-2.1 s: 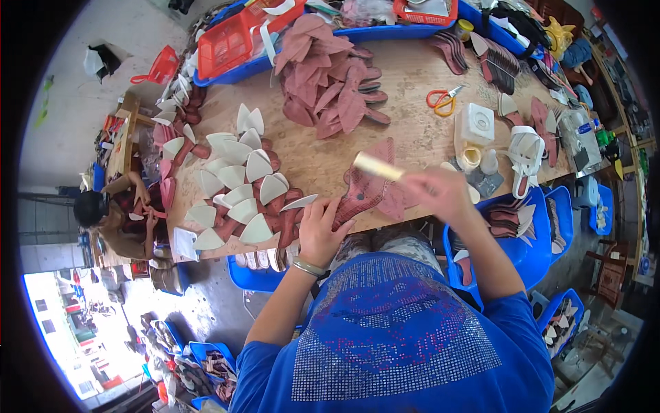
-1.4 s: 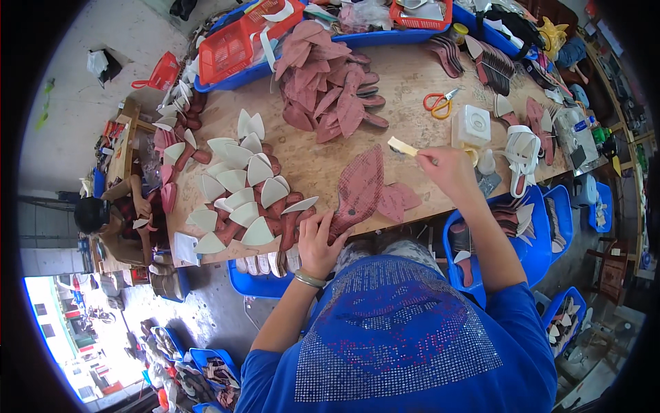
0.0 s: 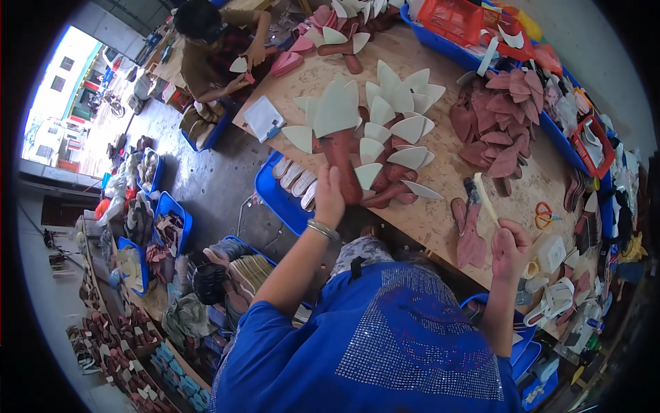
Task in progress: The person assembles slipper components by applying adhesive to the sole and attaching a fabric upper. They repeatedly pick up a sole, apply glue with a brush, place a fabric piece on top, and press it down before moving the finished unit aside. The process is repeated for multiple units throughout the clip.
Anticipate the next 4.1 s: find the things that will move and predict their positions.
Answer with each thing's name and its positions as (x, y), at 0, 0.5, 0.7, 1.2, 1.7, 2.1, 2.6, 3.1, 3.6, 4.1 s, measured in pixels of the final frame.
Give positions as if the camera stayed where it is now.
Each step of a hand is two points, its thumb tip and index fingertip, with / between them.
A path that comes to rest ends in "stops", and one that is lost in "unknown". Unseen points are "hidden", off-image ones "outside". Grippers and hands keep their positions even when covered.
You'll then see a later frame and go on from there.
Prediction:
wooden-handled glue brush: (488, 204) (481, 208) (482, 211) (481, 205) (522, 236) (548, 265) (531, 298) (530, 277) (529, 275) (528, 266)
pink insole with white toe pad: (469, 233) (469, 233) (469, 233) (469, 233) (469, 233) (469, 233) (479, 232) (490, 217) (492, 233) (496, 235)
pink insole with white toe pad: (461, 221) (461, 221) (461, 221) (461, 221) (461, 221) (461, 221) (463, 233) (488, 245) stops
left hand: (335, 171)/(336, 165) (322, 163)/(324, 162) (327, 161)/(328, 161) (323, 164)/(321, 162) (307, 167)/(303, 165) (449, 246)/(464, 235) (468, 232)/(474, 221) (478, 231)/(473, 222) (490, 242)/(486, 246) (490, 244)/(491, 248)
right hand: (502, 229)/(499, 220) (492, 233)/(490, 224) (492, 236)/(490, 228) (489, 232)/(488, 224) (524, 259)/(524, 250) (547, 286)/(547, 277) (529, 312)/(527, 310) (528, 285)/(528, 286) (529, 282)/(527, 284) (527, 282)/(527, 278)

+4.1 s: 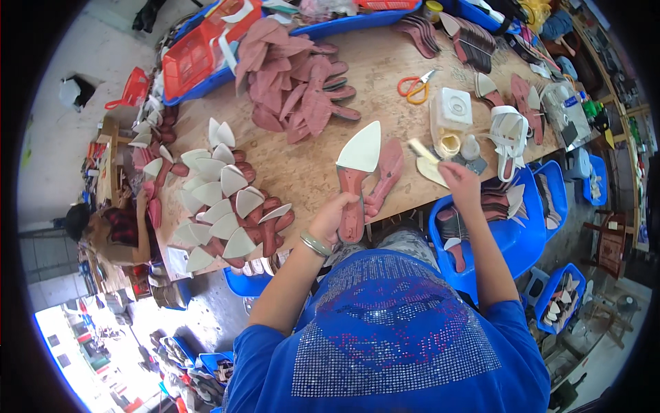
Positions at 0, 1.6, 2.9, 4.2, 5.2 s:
wooden-handled glue brush: (429, 156) (453, 145) (364, 157) (292, 193) (329, 185)
pink insole with white toe pad: (354, 181) (337, 191) (329, 209) (209, 277) (228, 253)
left hand: (355, 195)/(367, 192) (341, 227)/(324, 211) (326, 238)/(310, 218) (223, 273)/(219, 267) (242, 249)/(245, 254)
right hand: (444, 169)/(442, 165) (459, 153)/(460, 153) (379, 171)/(376, 164) (318, 198)/(312, 190) (353, 199)/(349, 191)

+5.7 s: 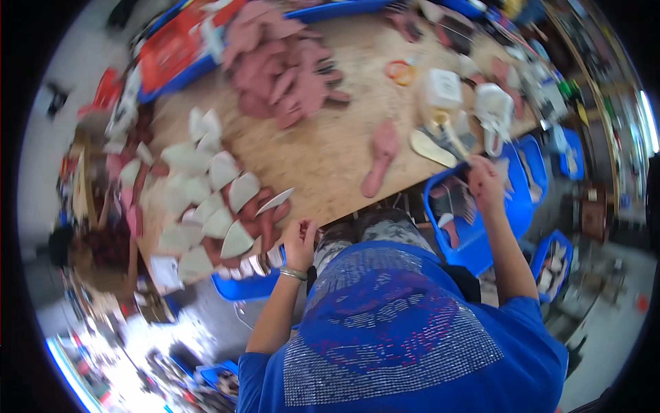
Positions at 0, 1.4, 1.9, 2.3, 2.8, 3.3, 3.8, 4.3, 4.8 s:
wooden-handled glue brush: (457, 145) (482, 181) (443, 124) (446, 129) (422, 158) (412, 120) (411, 123) (422, 131) (451, 139)
pink insole with white toe pad: (381, 158) (378, 153) (387, 156) (395, 155) (384, 148) (372, 160) (362, 168) (365, 166) (366, 152)
left hand: (315, 225)/(312, 223) (376, 179)/(359, 166) (383, 185)/(362, 171) (387, 184)/(370, 164) (379, 179)/(363, 160) (362, 194)/(346, 173) (351, 202)/(335, 184) (354, 202)/(337, 182) (363, 181)/(346, 170)
right hand: (474, 162)/(469, 157) (493, 194)/(487, 190) (450, 133)/(450, 133) (452, 138)/(455, 142) (441, 170)/(438, 163) (431, 133)/(427, 125) (425, 130)/(424, 128) (433, 137)/(433, 138) (462, 143)/(461, 143)

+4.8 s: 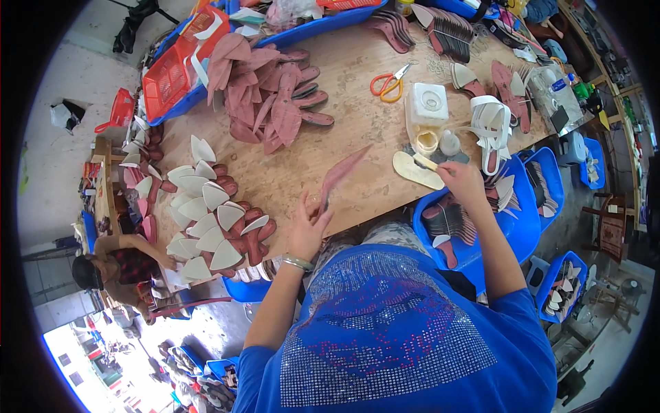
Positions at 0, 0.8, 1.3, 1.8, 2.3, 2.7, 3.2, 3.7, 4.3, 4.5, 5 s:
wooden-handled glue brush: (430, 164) (382, 130) (351, 136) (360, 146) (353, 151) (363, 157) (363, 160) (360, 167) (359, 173) (362, 172) (363, 180)
pink insole with white toe pad: (332, 182) (330, 197) (297, 210) (238, 244) (199, 278) (220, 262) (221, 266) (223, 267) (220, 264) stops
left hand: (329, 210)/(318, 197) (325, 207)/(340, 206) (300, 216)/(316, 216) (252, 251)/(259, 240) (214, 280)/(216, 276) (231, 266)/(228, 266) (229, 267)/(225, 271) (231, 267)/(226, 270) (226, 263)/(224, 264) stops
right hand: (442, 169)/(443, 168) (392, 150)/(390, 142) (367, 159)/(365, 151) (374, 159)/(374, 150) (366, 164)/(365, 156) (373, 172)/(373, 165) (373, 180)/(374, 170) (369, 188)/(370, 178) (368, 195)/(369, 185) (371, 193)/(372, 183) (370, 200)/(374, 192)

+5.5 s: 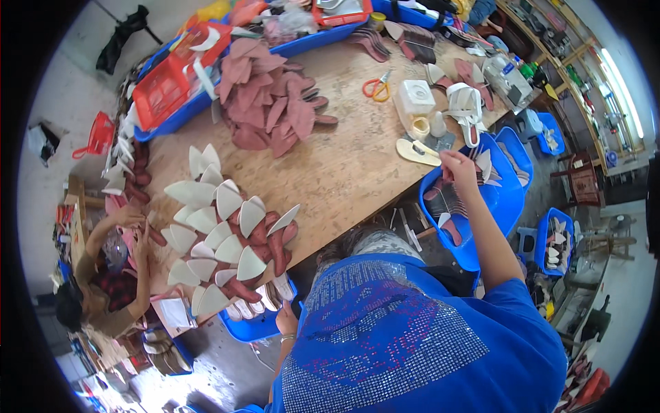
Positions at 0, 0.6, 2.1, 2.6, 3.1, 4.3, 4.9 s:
wooden-handled glue brush: (429, 152) (430, 120) (426, 116) (419, 121) stops
translucent plastic bottle-top cover: (438, 125) (438, 125) hidden hidden (438, 129) (454, 84) (530, 123)
left hand: (287, 301)/(290, 309) (321, 265)/(321, 264) (335, 237)/(334, 236) (333, 246)/(332, 245) (332, 240)/(331, 239) (365, 189)/(363, 182) (474, 131)/(480, 128)
right hand: (442, 155)/(439, 156) (429, 115)/(434, 117) (426, 111)/(430, 116) (412, 120)/(416, 122) (438, 128)/(440, 121) (468, 74)/(465, 73) (547, 134)/(540, 128)

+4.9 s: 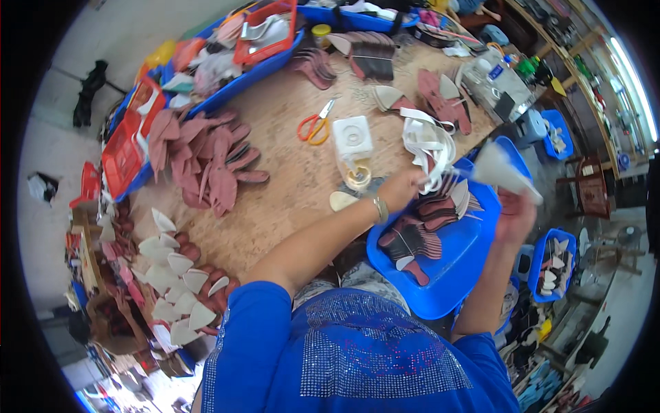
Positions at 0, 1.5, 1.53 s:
translucent plastic bottle-top cover: (502, 171) (357, 173) (357, 173)
left hand: (417, 185)/(427, 179) (268, 280)/(282, 288) (270, 280)/(283, 287)
right hand: (524, 191)/(516, 179) (356, 169)/(364, 159) (356, 169)/(364, 159)

